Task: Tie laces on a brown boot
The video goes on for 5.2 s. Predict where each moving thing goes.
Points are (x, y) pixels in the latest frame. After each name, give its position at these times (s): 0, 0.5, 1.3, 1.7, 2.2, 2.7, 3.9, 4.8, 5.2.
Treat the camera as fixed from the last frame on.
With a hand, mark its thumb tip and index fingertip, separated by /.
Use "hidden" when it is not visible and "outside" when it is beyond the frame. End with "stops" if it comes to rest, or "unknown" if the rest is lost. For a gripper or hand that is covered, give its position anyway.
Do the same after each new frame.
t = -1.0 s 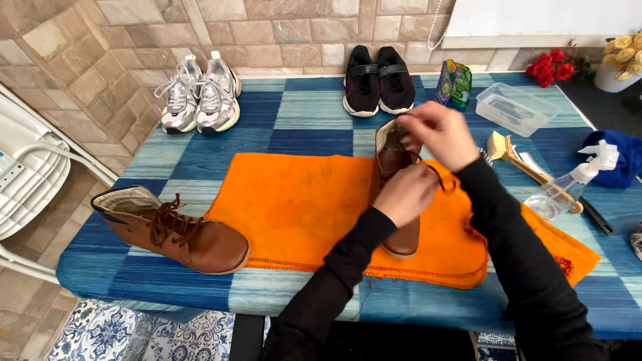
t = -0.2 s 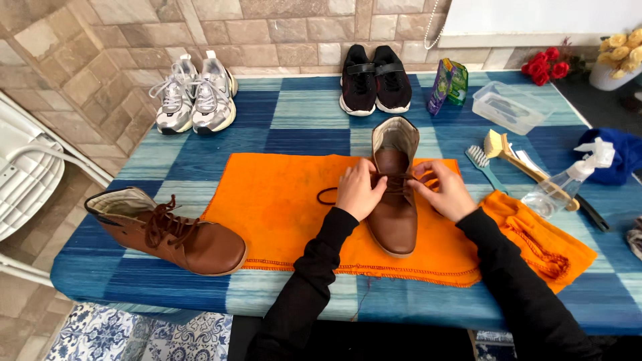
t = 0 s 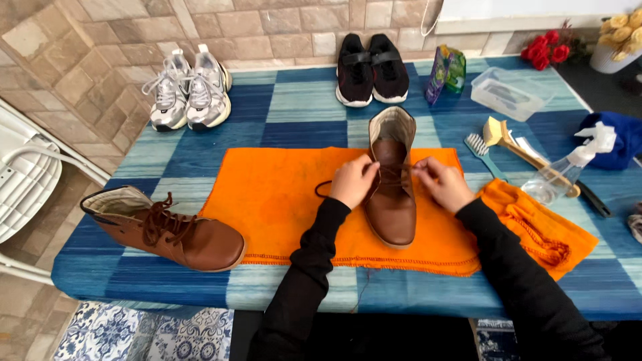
dark brown shoelace: (391, 173) (392, 171) (420, 165) (402, 166) (405, 175) (409, 171) (401, 171) (395, 171) (393, 171)
left hand: (382, 167)/(371, 173) (358, 150)/(358, 168) (415, 176)/(418, 157) (390, 157)/(386, 173) (397, 165)/(381, 189) (394, 165)/(398, 158) (396, 157)/(393, 158) (386, 162)/(373, 163) (378, 147)/(373, 156)
right hand: (415, 178)/(416, 169) (433, 153)/(430, 158) (450, 143)/(434, 158) (474, 133)/(445, 146) (471, 135)/(443, 151) (419, 169)/(419, 162) (403, 162)/(409, 159) (421, 162)/(415, 160) (415, 167)/(411, 162)

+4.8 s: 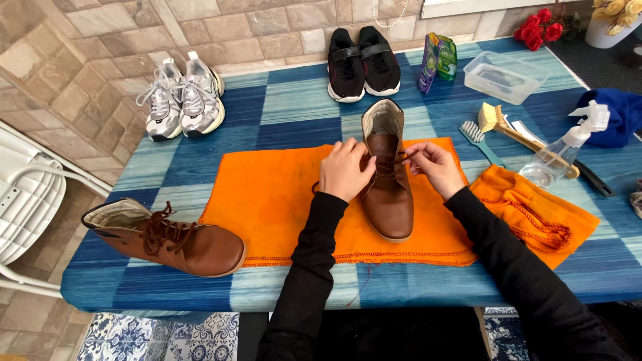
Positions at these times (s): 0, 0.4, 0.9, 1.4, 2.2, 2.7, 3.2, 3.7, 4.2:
dark brown shoelace: (386, 163) (385, 164) (386, 167) (379, 170) (394, 158) (381, 165) (383, 166) (374, 178) (352, 158)
left hand: (376, 156)/(363, 157) (366, 141)/(362, 151) (376, 156)/(374, 138) (367, 154)/(363, 154) (396, 142)/(395, 140) (398, 109)/(406, 99) (386, 117)/(392, 116) (384, 182)/(361, 181) (331, 151)/(338, 156)
right hand: (412, 152)/(407, 151) (407, 159)/(403, 153) (398, 160)/(397, 153) (389, 162)/(390, 149) (406, 157)/(400, 150) (408, 160)/(401, 152) (407, 161)/(398, 151) (383, 164)/(379, 160) (379, 171)/(377, 160)

